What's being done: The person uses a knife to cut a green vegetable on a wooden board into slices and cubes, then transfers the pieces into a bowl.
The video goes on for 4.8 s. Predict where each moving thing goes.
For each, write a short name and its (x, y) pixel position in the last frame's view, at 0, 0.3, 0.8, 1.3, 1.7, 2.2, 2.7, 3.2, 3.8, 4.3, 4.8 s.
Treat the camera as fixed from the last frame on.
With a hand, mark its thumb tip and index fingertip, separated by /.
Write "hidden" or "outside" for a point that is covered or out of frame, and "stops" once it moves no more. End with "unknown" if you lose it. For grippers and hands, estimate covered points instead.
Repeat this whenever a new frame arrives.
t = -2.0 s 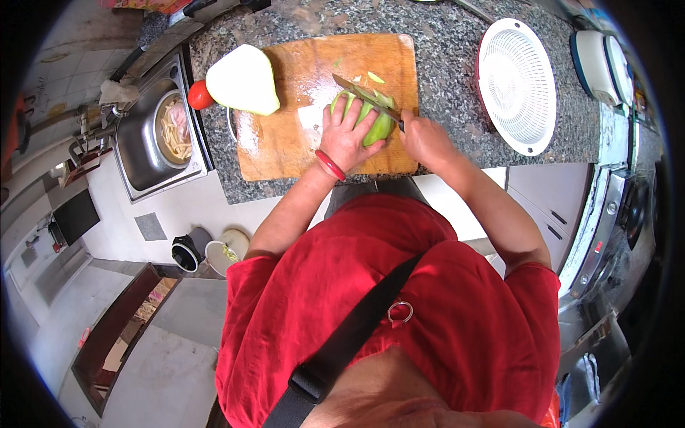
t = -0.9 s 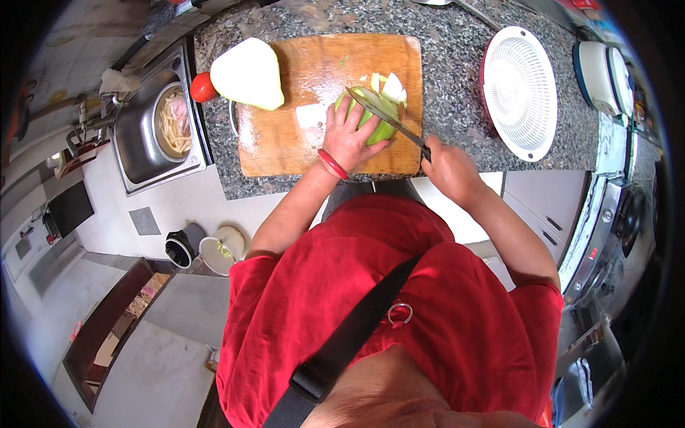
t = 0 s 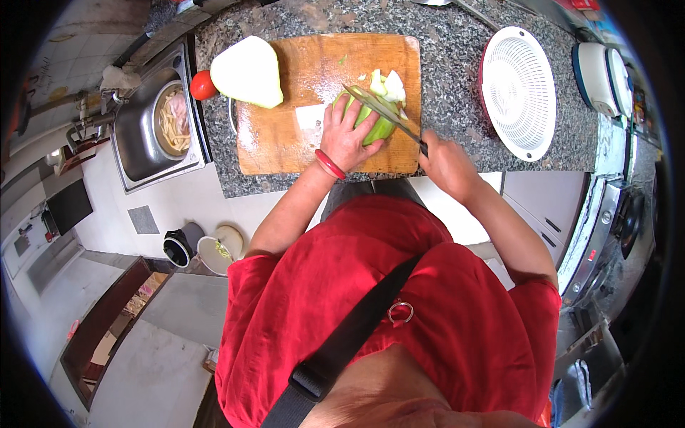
cleaver with black handle: (387, 117) (386, 116) (383, 102) (375, 109) (382, 102) (376, 112) (383, 118) (372, 109) (387, 124) (373, 105) (385, 126)
right hand: (423, 154)/(428, 143) (422, 156)/(427, 145) (417, 139)/(422, 129) (412, 143)/(415, 134) (416, 140)/(422, 132) (412, 147)/(418, 139) (421, 152)/(426, 140) (410, 141)/(413, 134) (422, 163)/(426, 148) (405, 133)/(409, 124) (422, 167)/(427, 153)

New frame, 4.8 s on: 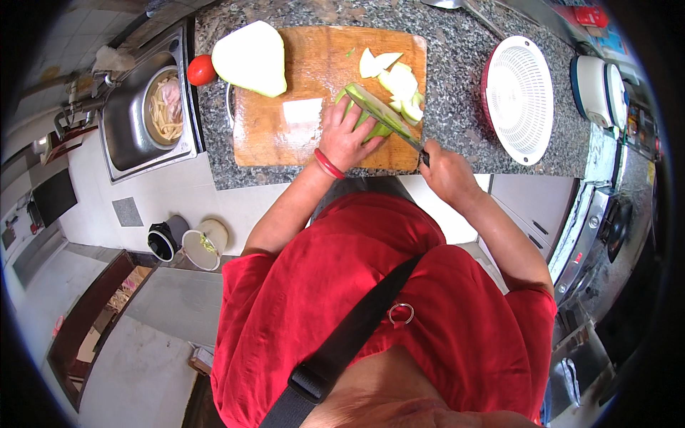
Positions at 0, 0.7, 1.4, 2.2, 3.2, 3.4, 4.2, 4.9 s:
cleaver with black handle: (387, 122) (384, 103) (370, 105) (386, 71) (396, 60) (407, 58) (382, 71) (395, 52)
bunch of pale gourd slices: (398, 82) (398, 82) (398, 82) (398, 82) (359, 67) (359, 64) (348, 60) (361, 57)
left hand: (379, 140)/(376, 117) (375, 138)/(376, 115) (376, 139)/(376, 117) (319, 63)/(343, 60) (338, 41)/(371, 38) (336, 37)/(368, 38) (342, 28)/(372, 25) (350, 34)/(380, 32)
right hand: (423, 164)/(428, 151) (416, 141)/(420, 130) (402, 138)/(408, 130) (408, 116)/(414, 118) (408, 94)/(414, 103) (415, 91)/(420, 99) (398, 106)/(404, 117) (400, 84)/(404, 94)

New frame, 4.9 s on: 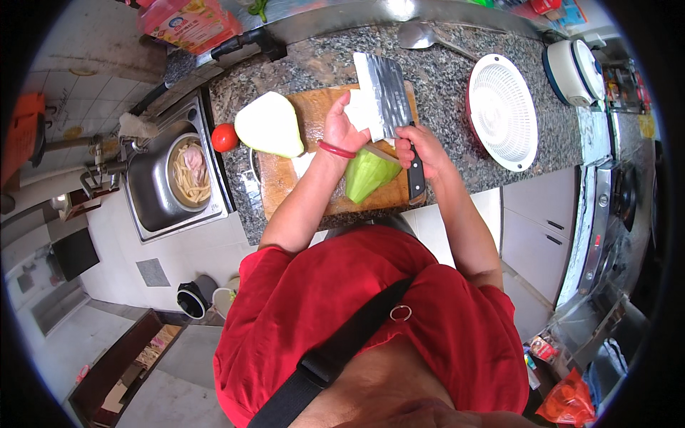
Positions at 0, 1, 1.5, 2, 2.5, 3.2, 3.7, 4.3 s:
cleaver with black handle: (387, 103) (410, 91) (448, 164) (433, 174) (430, 160) (422, 147) (410, 128) (474, 140)
bunch of pale gourd slices: (361, 111) (375, 113) (388, 127) (388, 127) (393, 130) (393, 129) (390, 113) (451, 101)
left hand: (348, 93)/(372, 86) (361, 92)/(378, 94) (351, 113)/(345, 100) (363, 138)/(354, 96) (374, 151)/(372, 96) (378, 155)/(376, 97) (384, 135)/(373, 88) (450, 119)/(441, 77)
right hand: (397, 130)/(403, 138) (412, 119)/(417, 128) (450, 188)/(454, 193) (431, 201)/(436, 209) (428, 186)/(431, 194) (422, 173)/(426, 178) (407, 148)/(412, 150) (465, 145)/(466, 149)

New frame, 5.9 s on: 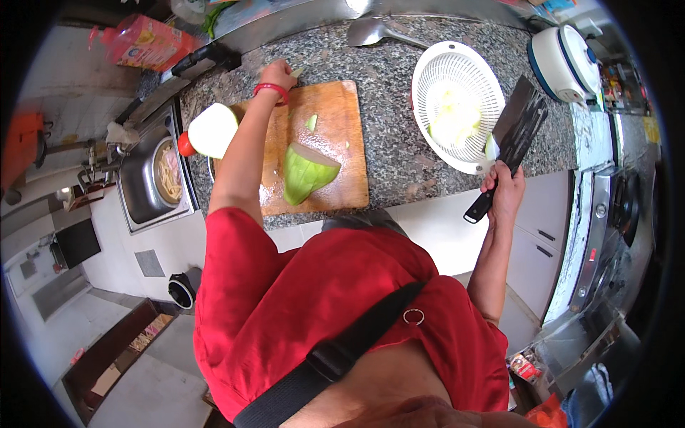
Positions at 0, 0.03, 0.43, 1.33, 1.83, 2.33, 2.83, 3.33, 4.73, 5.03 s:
cleaver with black handle: (517, 131) (518, 132) (511, 125) (367, 146) (327, 170) (326, 167) (323, 144) (329, 175) (326, 152) (328, 173)
single pale gourd slice: (296, 73) (301, 73) (450, 108) hidden hidden hidden hidden hidden hidden hidden
left hand: (293, 81)/(287, 75) (296, 83)/(290, 78) (444, 120)/(447, 106) (318, 188)/(310, 171) (324, 185)/(316, 172) (325, 186)/(320, 170) (325, 185)/(321, 167) (326, 185)/(319, 174) stops
right hand: (498, 161)/(499, 164) (498, 162)/(499, 164) (490, 154)/(492, 154) (391, 182)/(395, 172) (364, 202)/(367, 190) (361, 199)/(367, 189) (350, 176)/(358, 168) (365, 209)/(370, 197) (357, 181)/(362, 173) (363, 207)/(369, 196)

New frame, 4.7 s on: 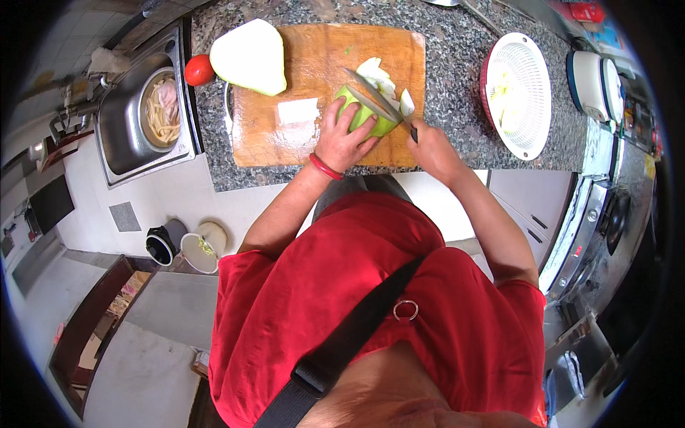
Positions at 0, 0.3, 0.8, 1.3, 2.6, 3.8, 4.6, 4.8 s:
cleaver with black handle: (380, 101) (383, 125) (382, 96) (381, 126) (381, 97) (375, 124) (376, 113) (378, 128)
green gourd half, skin side up: (367, 112) (365, 116) (365, 115) (363, 116) (362, 117) (355, 120) stops
right hand: (411, 139)/(415, 131) (418, 168)/(426, 158) (405, 131)/(409, 123) (417, 169)/(425, 159) (404, 133)/(408, 126) (411, 165)/(417, 152) (408, 151)/(414, 142) (411, 171)/(420, 159)

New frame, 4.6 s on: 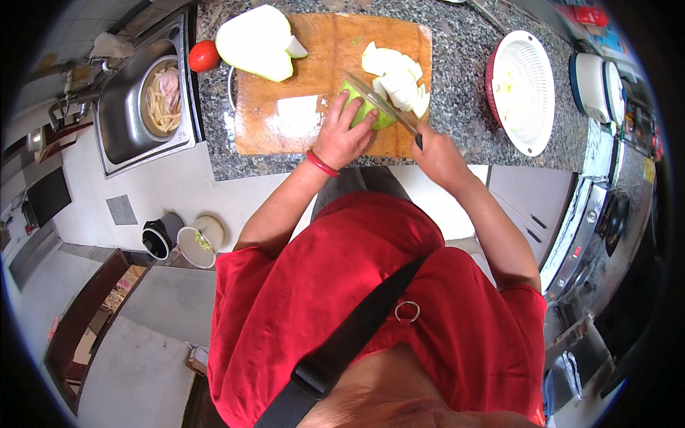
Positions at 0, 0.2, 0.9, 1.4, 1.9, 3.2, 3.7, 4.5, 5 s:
cleaver with black handle: (382, 104) (384, 119) (380, 96) (378, 119) (375, 95) (377, 90) (371, 98) (406, 66) (449, 135)
green gourd half, skin side up: (366, 109) (364, 109) (364, 109) (361, 112) (362, 111) (365, 115) (388, 144) stops
bunch of pale gourd slices: (396, 77) (396, 77) (396, 77) (396, 77) (396, 77) (396, 77) (396, 77) (368, 77) (397, 81)
left hand: (369, 132)/(377, 114) (369, 131)/(375, 114) (369, 133)/(374, 116) (367, 134)/(372, 120) (369, 133)/(372, 117) (367, 134)/(370, 117) (316, 66)/(354, 57) (340, 41)/(366, 49) (379, 29)/(377, 26)
right hand: (414, 143)/(420, 135) (417, 164)/(426, 151) (404, 132)/(410, 125) (411, 162)/(418, 151) (402, 128)/(407, 122) (406, 129)/(417, 123) (397, 146)/(405, 153) (409, 94)/(405, 104) (442, 165)/(447, 178)

